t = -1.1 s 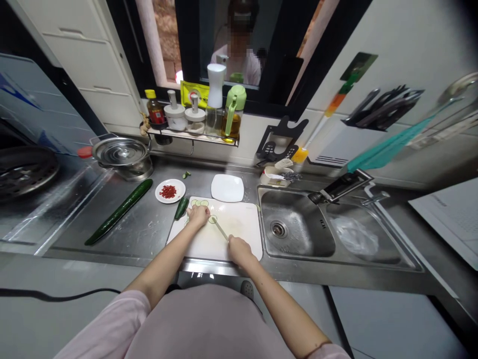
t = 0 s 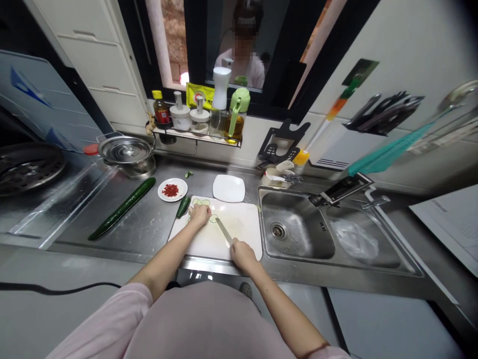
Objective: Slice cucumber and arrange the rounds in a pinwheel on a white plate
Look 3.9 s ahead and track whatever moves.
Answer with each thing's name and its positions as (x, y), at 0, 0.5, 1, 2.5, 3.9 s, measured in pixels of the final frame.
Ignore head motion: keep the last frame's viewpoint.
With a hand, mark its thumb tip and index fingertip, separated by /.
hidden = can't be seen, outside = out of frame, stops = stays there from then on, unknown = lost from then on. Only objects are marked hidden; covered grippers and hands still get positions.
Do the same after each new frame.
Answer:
kitchen knife with black handle: (226, 234) (244, 228) (248, 231) (247, 230) (229, 238)
round cucumber slice: hidden hidden hidden (205, 203) (210, 219)
left hand: (209, 213)/(210, 214) (214, 216)/(212, 215) (210, 218)/(213, 216) (206, 204)/(204, 201) (204, 214)/(207, 216)
right hand: (235, 246)/(233, 246) (249, 238)/(249, 237) (253, 240)/(254, 230) (252, 244)/(253, 248) (238, 249)/(242, 251)

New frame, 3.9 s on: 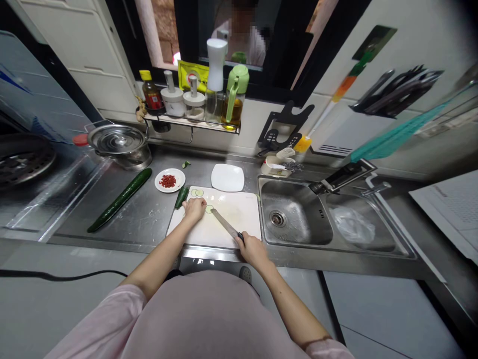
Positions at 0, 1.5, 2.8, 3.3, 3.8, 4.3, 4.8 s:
round cucumber slice: (210, 208) (210, 208) (210, 208) (210, 208) (210, 210) (189, 216) (182, 218)
left hand: (203, 205)/(206, 206) (204, 204)/(207, 206) (204, 204)/(206, 205) (204, 204)/(206, 206) (208, 207)/(208, 207) (191, 217)/(190, 215) (183, 218)/(184, 215)

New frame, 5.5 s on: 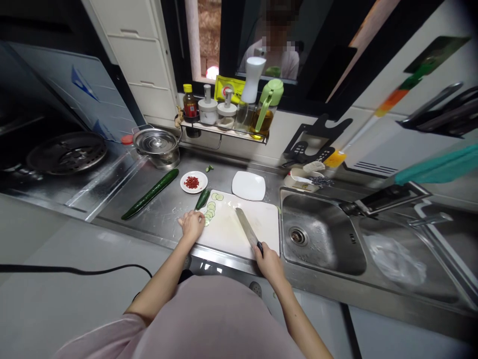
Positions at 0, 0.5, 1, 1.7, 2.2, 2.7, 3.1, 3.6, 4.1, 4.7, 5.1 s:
kitchen knife with black handle: (249, 230) (256, 233) (258, 235) (253, 236) (249, 235) (248, 233) (248, 232) (247, 231) (246, 230) (248, 234) (259, 234)
round cucumber slice: hidden hidden (221, 198) (233, 215) stops
left hand: (203, 218)/(204, 218) (219, 198)/(219, 194) (219, 196)/(217, 194) (230, 206)/(232, 205) (231, 210)/(230, 208) stops
right hand: (255, 246)/(258, 249) (262, 250)/(265, 254) (265, 251)/(266, 256) (261, 250)/(263, 252) (257, 248)/(259, 251) (257, 247)/(258, 248) (256, 245)/(258, 247) (254, 245)/(257, 246) (255, 245)/(257, 247) (257, 250)/(260, 251) (267, 250)/(268, 254)

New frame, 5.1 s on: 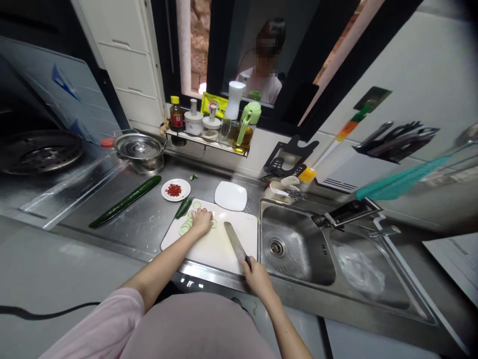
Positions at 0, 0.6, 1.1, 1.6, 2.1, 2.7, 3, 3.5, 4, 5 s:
kitchen knife with black handle: (237, 244) (235, 245) (234, 242) (234, 244) (235, 242) (231, 242) (226, 244) (226, 244) (226, 242) (225, 240)
round cucumber slice: (213, 223) (189, 231) (186, 221) hidden hidden hidden hidden hidden hidden hidden
round cucumber slice: hidden (197, 206) (197, 206) (197, 205) (205, 211) (211, 225) stops
left hand: (211, 222)/(211, 220) (190, 230)/(191, 229) (188, 217)/(188, 213) (196, 201)/(199, 200) (206, 207)/(207, 208) (209, 217)/(210, 217) (208, 224)/(210, 222) stops
right hand: (242, 260)/(245, 265) (241, 258)/(244, 263) (240, 256)/(242, 261) (239, 256)/(240, 262) (239, 255)/(241, 260) (237, 257)/(239, 261) (233, 260)/(235, 263) (235, 259)/(238, 261) (234, 255)/(237, 257) (232, 253)/(236, 254)

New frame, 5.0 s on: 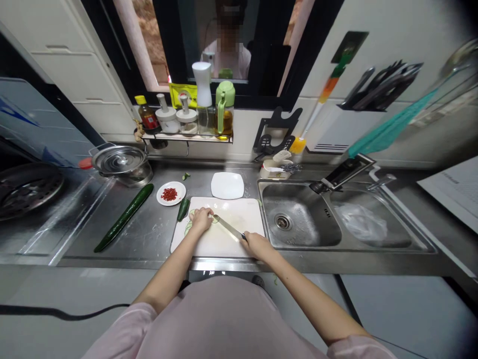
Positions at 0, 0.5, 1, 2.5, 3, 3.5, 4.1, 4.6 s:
kitchen knife with black handle: (232, 229) (231, 229) (234, 233) (244, 232) (254, 226) (260, 221) (259, 221) (258, 217)
round cucumber slice: (214, 219) (214, 219) (216, 220) (187, 230) (188, 232) stops
left hand: (211, 218)/(213, 215) (212, 219)/(213, 215) (211, 218)/(213, 215) (185, 232)/(188, 227) (184, 233)/(187, 226) (197, 223)/(200, 218) (211, 208)/(211, 203) (214, 196)/(213, 190)
right hand: (241, 240)/(245, 239) (242, 240)/(245, 239) (244, 242)/(247, 242) (250, 242)/(253, 246) (256, 237)/(257, 241) (261, 234)/(265, 231) (262, 221)/(266, 217) (246, 193)/(248, 192)

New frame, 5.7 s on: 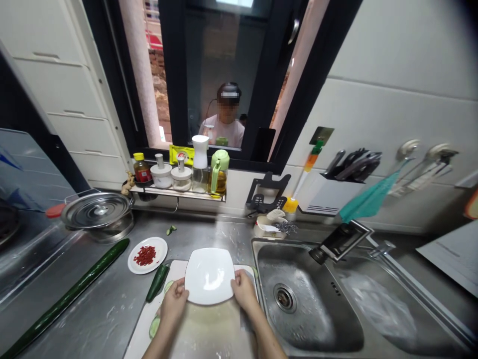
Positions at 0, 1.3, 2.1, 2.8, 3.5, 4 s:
square white plate: (209, 275) (204, 313) (204, 311) (204, 314) (201, 342) (201, 342)
round cucumber slice: (155, 329) hidden (155, 328) (158, 318) (194, 296) (202, 302)
left hand: (185, 290)/(187, 280) (169, 328)/(170, 315) (156, 325)/(153, 319) (157, 313)/(159, 310) (196, 295)/(195, 280) (201, 301)/(199, 287)
right hand: (236, 281)/(232, 277) (235, 319)/(233, 307) (235, 315)/(233, 303) (232, 317)/(228, 309) (198, 296)/(198, 287) (200, 293)/(201, 293)

